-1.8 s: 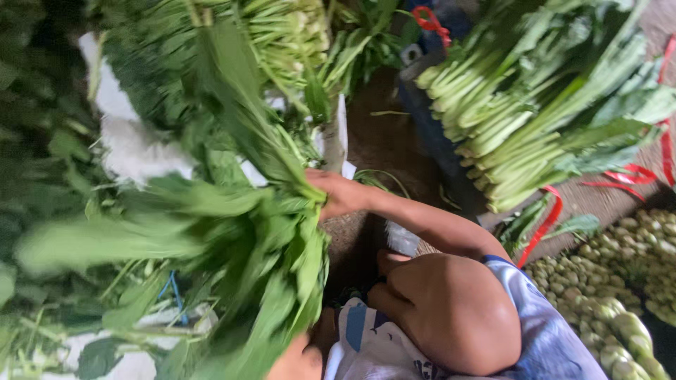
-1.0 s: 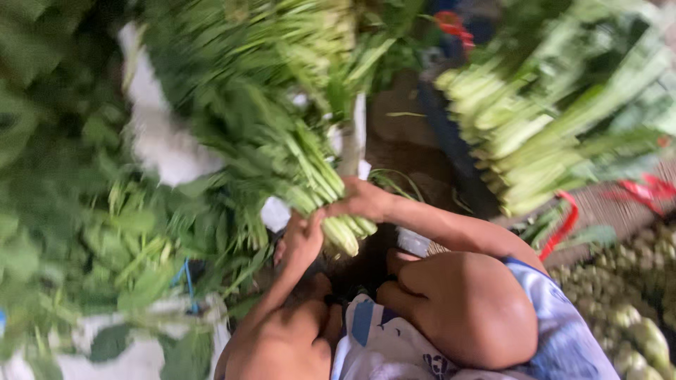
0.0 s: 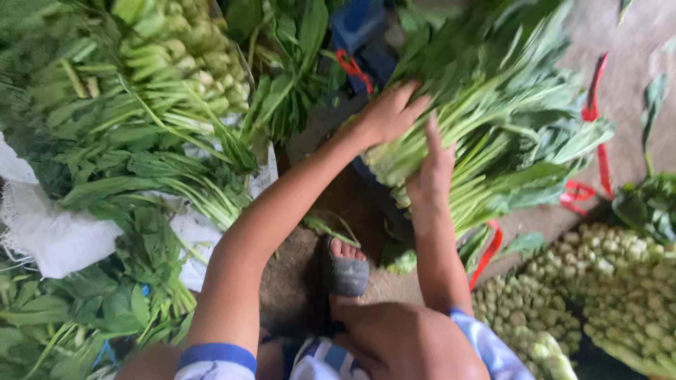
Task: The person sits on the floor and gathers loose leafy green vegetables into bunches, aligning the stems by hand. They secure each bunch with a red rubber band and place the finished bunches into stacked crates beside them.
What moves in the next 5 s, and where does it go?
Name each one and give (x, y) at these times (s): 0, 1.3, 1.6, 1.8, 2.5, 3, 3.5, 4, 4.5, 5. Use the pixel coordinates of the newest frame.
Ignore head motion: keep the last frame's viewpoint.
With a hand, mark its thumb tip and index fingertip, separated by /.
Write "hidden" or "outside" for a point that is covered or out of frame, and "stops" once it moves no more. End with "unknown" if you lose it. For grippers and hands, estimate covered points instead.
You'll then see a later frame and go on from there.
bunch of leafy greens: (465, 100) (306, 165) (306, 165) (306, 165) (306, 165) (306, 165) (306, 165) (306, 165) hidden hidden
bunch of leafy greens: hidden hidden hidden hidden hidden (155, 209) (101, 319) (158, 266) (89, 310) (65, 350)
left hand: (424, 98)/(416, 84) (306, 126)/(302, 103) (172, 223)/(156, 233) (212, 238)/(179, 240) (95, 333)/(31, 367) (204, 243)/(213, 228) (132, 291)/(145, 285) (226, 249)/(240, 233) (135, 288)/(125, 269) (110, 341)/(109, 320)
right hand: (431, 124)/(433, 114) (439, 58)/(436, 39) unknown

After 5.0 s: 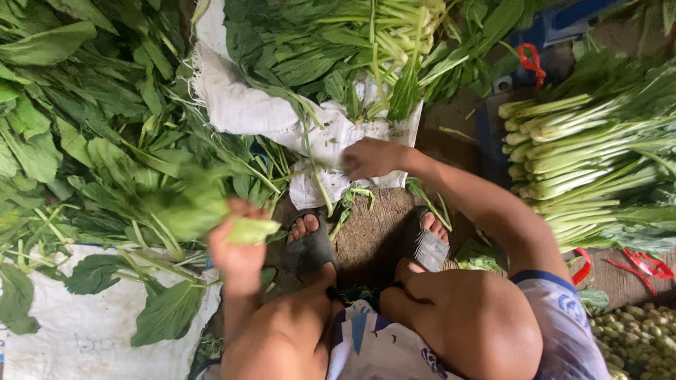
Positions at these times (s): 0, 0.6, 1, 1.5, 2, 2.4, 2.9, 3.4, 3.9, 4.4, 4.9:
bunch of leafy greens: (195, 211) (239, 178) (182, 191) (240, 175) (242, 170) (244, 169) (241, 168) (256, 146) (280, 138) (195, 143) (230, 151)
handful of leafy greens: hidden hidden hidden hidden hidden hidden hidden hidden hidden (364, 27) (336, 46)
left hand: (230, 222)/(233, 204) (290, 186)/(292, 179) (244, 198)/(233, 181) (296, 181)/(295, 175) (299, 180)/(298, 173) (302, 179)/(301, 172) (302, 180)/(295, 166) (333, 160)/(339, 155) (340, 168)/(353, 150) (249, 167)/(263, 141) (270, 173)/(286, 159)
right hand: (352, 174)/(346, 163) (372, 34)/(395, 42) (338, 129)/(332, 115) (383, 45)/(420, 6) (385, 19)/(418, 27) (370, 43)/(399, 13) (370, 49)/(364, 45) (347, 159)/(344, 121) (363, 195)/(345, 150) (406, 84)/(406, 37) (410, 80)/(406, 45)

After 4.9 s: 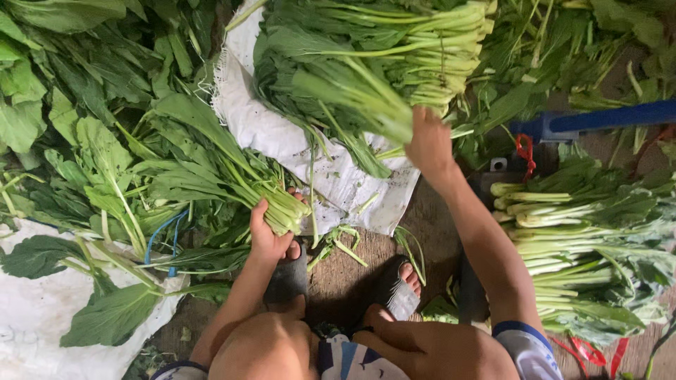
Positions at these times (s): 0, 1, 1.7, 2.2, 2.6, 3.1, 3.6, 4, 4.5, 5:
bunch of leafy greens: (227, 169) (224, 173) (227, 191) (226, 200) (235, 199) (277, 198) (283, 206) (284, 205) (280, 204) (247, 209)
handful of leafy greens: (354, 95) (334, 136) (332, 151) (331, 150) (339, 151) (351, 184) (351, 184) (351, 184) (357, 174) (350, 168)
left hand: (262, 199)/(281, 188) (250, 207)/(275, 188) (252, 223)/(279, 202) (248, 238)/(277, 212) (258, 241)/(287, 211) (298, 257)/(320, 244) (297, 267)/(323, 251) (294, 257)/(319, 244) (268, 262)/(321, 237) (248, 271)/(287, 239)
right hand: (414, 143)/(417, 112) (384, 206)/(397, 185) (356, 216)/(372, 199) (356, 217)/(361, 207) (369, 218)/(371, 194) (338, 272)/(337, 223) (330, 292)/(335, 222) (326, 277)/(328, 242) (376, 211)/(385, 189) (382, 213)/(389, 202)

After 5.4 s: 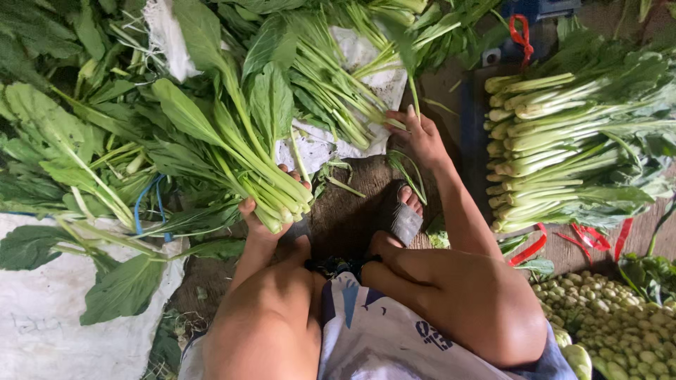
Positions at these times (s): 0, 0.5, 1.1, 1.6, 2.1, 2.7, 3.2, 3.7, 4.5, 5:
bunch of leafy greens: (232, 137) (236, 140) (233, 139) (231, 138) (229, 134) (223, 127) (245, 136) (269, 142) (294, 129) (363, 117)
handful of leafy greens: (330, 84) (330, 84) (317, 71) (343, 57) (384, 43) outside hidden hidden hidden hidden
single long-stemmed green leaf: (405, 53) (442, 45) (434, 49) stops
left hand: (249, 200)/(276, 165) (250, 197)/(275, 162) (260, 188)/(287, 158) (261, 190)/(292, 159) (261, 183)/(291, 152) (263, 174)/(295, 138) (316, 213)/(312, 191) (304, 203)/(321, 192) (280, 195)/(290, 188) (319, 182)/(317, 168)
right hand: (409, 107)/(389, 114) (423, 98)/(436, 72) (361, 135)/(366, 124) (406, 118)/(410, 88) (446, 113)/(433, 92) (631, 8)/outside (311, 164)/(322, 138) (325, 163)/(330, 156) (305, 202)/(306, 192) (354, 216)/(350, 176)

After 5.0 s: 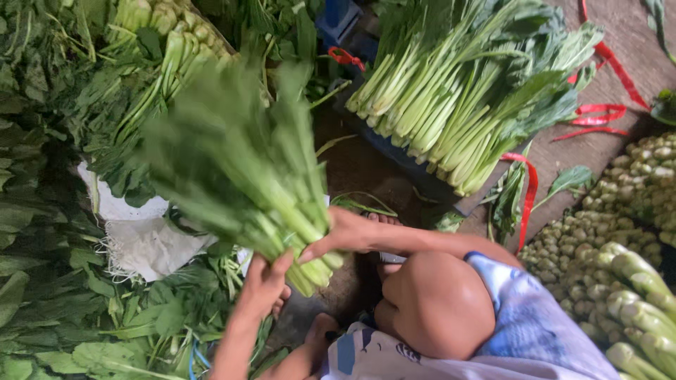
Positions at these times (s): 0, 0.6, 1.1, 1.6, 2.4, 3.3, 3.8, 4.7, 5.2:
bunch of leafy greens: (254, 185) (519, 15) (475, 49) (478, 42) (465, 48) stops
bunch of leafy greens: hidden hidden hidden hidden (172, 111) (151, 91) (148, 100) (206, 157) (235, 211)
left hand: (288, 248)/(286, 237) (486, 30)/(457, 39) (458, 36)/(422, 34) (451, 42)/(421, 29) (311, 135)/(315, 158) (303, 206)/(317, 205) (218, 137)/(253, 127) (241, 174)/(263, 160) (257, 248)/(270, 229)
right hand: (306, 260)/(291, 229) (460, 82)/(466, 68) (476, 89)/(457, 84) (475, 104)/(476, 117) (259, 56)/(263, 55) (198, 55)/(212, 24) (205, 91)/(214, 60) (256, 156)/(261, 135) (301, 164)/(310, 161)

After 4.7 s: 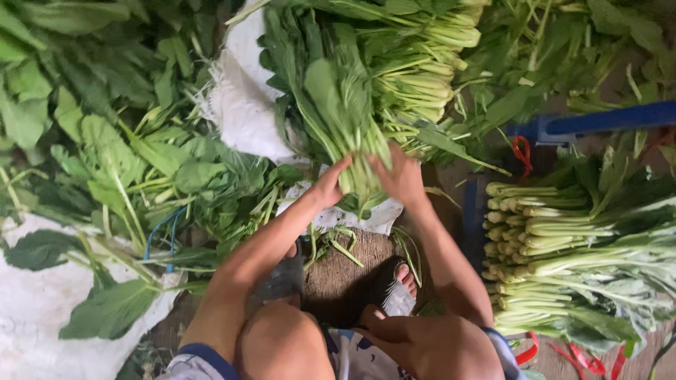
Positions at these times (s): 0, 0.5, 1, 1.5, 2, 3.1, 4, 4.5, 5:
bunch of leafy greens: (343, 116) (313, 171) (320, 173) (334, 185) (318, 183) (299, 187) (292, 198) (282, 200) (287, 196)
left hand: (347, 153)/(366, 156) (293, 211)/(316, 208) (329, 224)/(331, 214) (333, 237)/(344, 231) (315, 227)/(336, 221) (330, 240)/(344, 225) (292, 251)/(330, 228) (274, 261)/(313, 240) (282, 254)/(314, 239)
right hand: (373, 157)/(390, 144) (391, 195)/(394, 197) (341, 246)/(358, 210) (358, 236)/(384, 210) (365, 231)/(361, 205) (350, 236)/(356, 215) (344, 233)/(354, 205) (358, 241)/(366, 211) (347, 238)/(357, 212)

